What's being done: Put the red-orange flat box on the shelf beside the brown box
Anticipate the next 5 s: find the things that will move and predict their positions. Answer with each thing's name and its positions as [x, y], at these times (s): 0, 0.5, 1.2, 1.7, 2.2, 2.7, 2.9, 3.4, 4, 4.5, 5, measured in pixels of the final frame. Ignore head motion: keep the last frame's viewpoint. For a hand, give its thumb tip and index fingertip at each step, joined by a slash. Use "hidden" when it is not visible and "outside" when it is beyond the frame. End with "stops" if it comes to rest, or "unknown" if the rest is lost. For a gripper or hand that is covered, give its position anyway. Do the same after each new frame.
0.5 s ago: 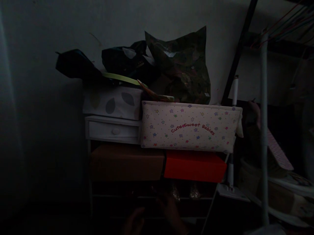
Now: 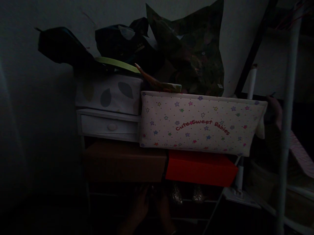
black shoe: [152, 192] [152, 192] [157, 191] [156, 192] [155, 192] [152, 192] [152, 192] [147, 189] stops
right hand: [153, 192]/[152, 186] [152, 188]/[153, 182] [162, 187]/[159, 179] [160, 188]/[156, 178] [157, 192]/[159, 177] [134, 207]/[132, 190] [136, 203]/[136, 186] [144, 199]/[146, 183] [140, 202]/[145, 184] [142, 198]/[145, 183] [144, 196]/[142, 185]

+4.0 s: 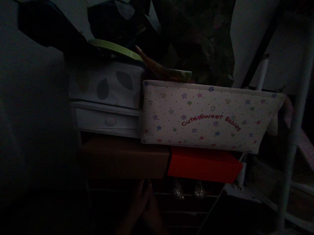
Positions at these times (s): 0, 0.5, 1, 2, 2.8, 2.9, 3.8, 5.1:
glittery silver shoe: [178, 189] [178, 189] [178, 189] [179, 189] [179, 184] [178, 184] [172, 183] [171, 183]
left hand: [148, 183]/[146, 177] [148, 186]/[146, 177] [151, 188]/[146, 177] [169, 214]/[171, 189] [176, 214]/[175, 188] [175, 212]/[173, 188] [173, 206]/[168, 184] [168, 204]/[170, 190]
right hand: [142, 198]/[147, 181] [144, 195]/[147, 179] [146, 193]/[143, 181] [178, 192]/[175, 192] [176, 180]/[181, 178] [175, 179]/[180, 176] [171, 182]/[177, 172] [195, 185]/[196, 180]

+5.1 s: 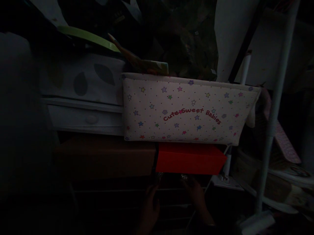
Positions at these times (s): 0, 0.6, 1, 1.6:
glittery silver shoe: [185, 180] [177, 179] [172, 178] [172, 177]
left hand: [156, 200]/[159, 186] [176, 207]/[173, 184] [171, 207]/[169, 182] [172, 209]/[169, 182]
right hand: [183, 179]/[184, 174] [178, 174]/[178, 172] [171, 173]/[172, 172] [172, 177]/[172, 172]

